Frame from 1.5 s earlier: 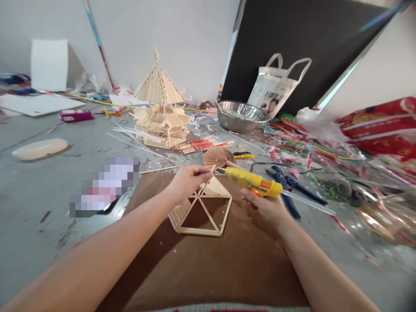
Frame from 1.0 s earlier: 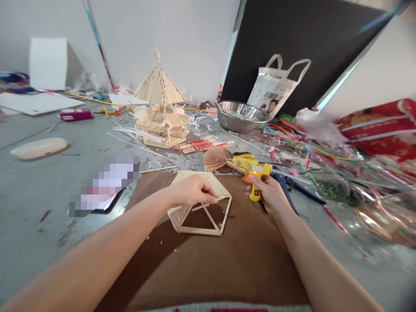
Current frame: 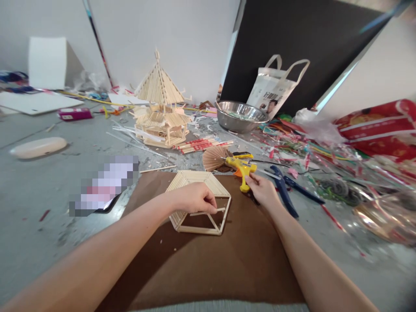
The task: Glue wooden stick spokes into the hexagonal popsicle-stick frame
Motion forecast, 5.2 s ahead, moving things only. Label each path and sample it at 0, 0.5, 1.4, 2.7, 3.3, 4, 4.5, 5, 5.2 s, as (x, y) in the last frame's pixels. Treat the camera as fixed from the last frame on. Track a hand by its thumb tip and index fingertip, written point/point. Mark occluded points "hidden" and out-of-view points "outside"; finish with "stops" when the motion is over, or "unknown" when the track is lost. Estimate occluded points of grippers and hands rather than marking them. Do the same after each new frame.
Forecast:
thin wooden stick: (207, 212) (201, 221) (200, 225) stops
left hand: (215, 212)/(215, 212) (209, 224)/(210, 223) (207, 229)/(207, 229) stops
right hand: (244, 178)/(243, 178) (239, 186)/(241, 175) stops

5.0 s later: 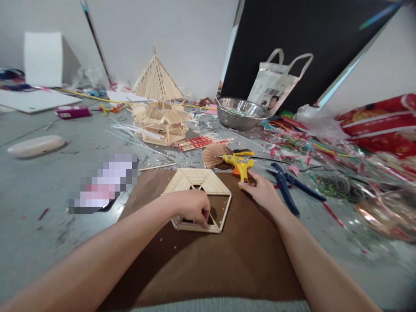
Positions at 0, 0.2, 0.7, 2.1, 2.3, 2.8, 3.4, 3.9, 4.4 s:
thin wooden stick: (157, 166) (157, 166) (157, 166) (157, 166) (163, 171) (182, 185) (213, 208) (212, 214) (211, 219)
left hand: (209, 229)/(204, 225) (209, 228)/(204, 225) (208, 228)/(204, 224) (201, 181)/(196, 186) (170, 163)/(170, 165) (164, 161)/(162, 162) (214, 206)/(212, 208) (219, 215)/(219, 213) (209, 221)/(209, 220)
right hand: (240, 183)/(243, 171) (240, 182)/(245, 170) (241, 181)/(245, 169) (243, 179)/(246, 170) (249, 177)/(251, 169) (252, 176)/(251, 170) (230, 203)/(229, 202) (230, 220)/(228, 222) (230, 222)/(235, 228)

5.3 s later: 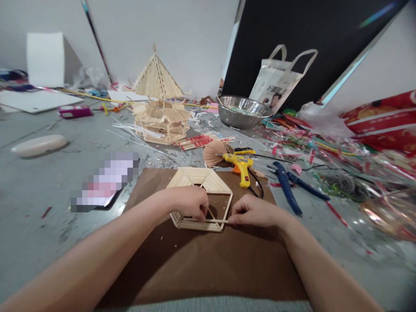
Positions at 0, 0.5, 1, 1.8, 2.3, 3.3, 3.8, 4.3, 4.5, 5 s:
blue-handled cutter: (285, 179) (285, 179) (285, 179) (285, 179) (285, 179) (285, 178) (290, 172) (297, 153) (274, 160) (268, 167)
thin wooden stick: (208, 220) (207, 220) (205, 220) (204, 222) (204, 222) (215, 216) (210, 181) (209, 164) (207, 164) (218, 174)
left hand: (204, 221)/(203, 221) (203, 222)/(202, 220) (202, 222)/(202, 221) (213, 222)/(209, 221) (212, 223)/(210, 222) (216, 216)/(211, 216) (218, 177)/(213, 183) (211, 162)/(209, 171) (211, 162)/(211, 167) (219, 173)/(218, 180)
right hand: (230, 222)/(238, 228) (228, 220)/(228, 221) (222, 221)/(219, 224) (226, 223)/(221, 226) (225, 224)/(221, 226) (281, 177)/(289, 178) (288, 179)/(290, 182) (284, 169)/(281, 170) (264, 180)/(260, 179) (264, 196)/(247, 170)

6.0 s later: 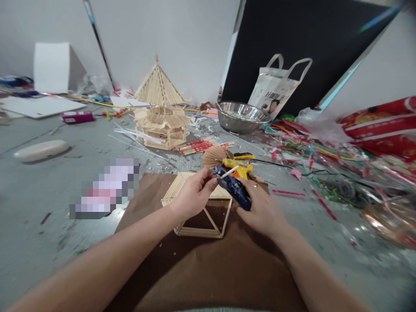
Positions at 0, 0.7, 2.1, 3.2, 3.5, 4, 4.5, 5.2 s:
blue-handled cutter: (234, 186) (231, 188) (230, 189) (228, 191) (230, 190) (231, 191) (230, 190) (259, 179)
thin wooden stick: (218, 179) (220, 180) (219, 181) (215, 181) (216, 180) (218, 183) (212, 184) (210, 213)
left hand: (217, 179)/(216, 185) (220, 183)/(223, 182) (221, 183)/(220, 186) (217, 181)/(216, 189) (219, 181)/(218, 188) (223, 185)/(218, 190) (221, 181)/(215, 189) (213, 214)/(210, 215)
right hand: (240, 203)/(235, 180) (238, 206)/(233, 184) (236, 205)/(233, 197) (231, 205)/(233, 207) (231, 205)/(230, 200) (235, 207)/(233, 197) (233, 204)/(234, 205) (251, 187)/(252, 183)

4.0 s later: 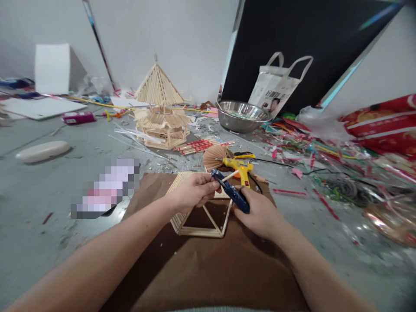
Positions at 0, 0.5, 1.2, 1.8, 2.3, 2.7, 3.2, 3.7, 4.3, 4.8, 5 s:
blue-handled cutter: (231, 191) (230, 189) (259, 178) (271, 173) (268, 174) (266, 174) (266, 175) (270, 173) (283, 181) (284, 185) (284, 185)
thin wooden stick: (218, 183) (212, 184) (211, 212) (203, 220) (200, 225) (199, 225) (199, 226) (199, 226) (199, 225) (201, 220) (205, 208)
left hand: (223, 185)/(218, 190) (221, 180)/(215, 189) (213, 213)/(211, 214) (209, 223)/(206, 222) (208, 228)/(206, 226) (208, 230)/(205, 225) (208, 229)/(204, 227) (209, 229)/(204, 227) (209, 230)/(205, 227) (209, 221)/(206, 219) (212, 204)/(208, 205)
right hand: (236, 206)/(233, 196) (233, 203)/(234, 204) (251, 186)/(252, 182) (261, 178)/(267, 175) (260, 180)/(264, 175) (260, 181)/(264, 175) (259, 181)/(264, 175) (260, 177)/(270, 173) (271, 182)/(293, 181) (243, 178)/(246, 178) (245, 179)/(247, 174)

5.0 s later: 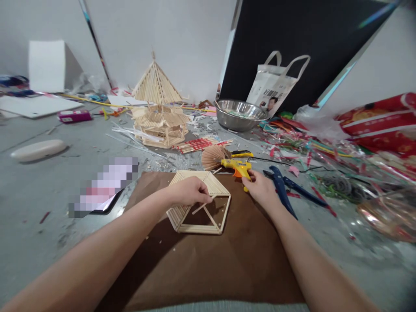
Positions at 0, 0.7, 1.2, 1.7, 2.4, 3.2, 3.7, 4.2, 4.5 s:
yellow hot glue gun: (240, 170) (248, 184) (240, 193) (241, 193) (241, 192) (252, 181) (252, 181) (252, 179) (256, 171)
thin wooden stick: (203, 205) (199, 168) (198, 168) (198, 168) (198, 168) (207, 182) (207, 182) (204, 180) (205, 191)
left hand: (211, 201)/(206, 203) (201, 166)/(198, 169) (199, 165)/(197, 168) (200, 165)/(197, 168) (201, 165)/(198, 167) (213, 179)/(209, 182) (212, 179)/(209, 182) (210, 177)/(208, 180) (210, 189)/(208, 192)
right hand: (243, 177)/(245, 172) (235, 195)/(234, 189) (228, 201)/(234, 203) (228, 200)/(233, 203) (228, 201)/(233, 203) (238, 188)/(236, 185) (238, 188)/(236, 182) (239, 188)/(239, 186) (247, 180)/(246, 178)

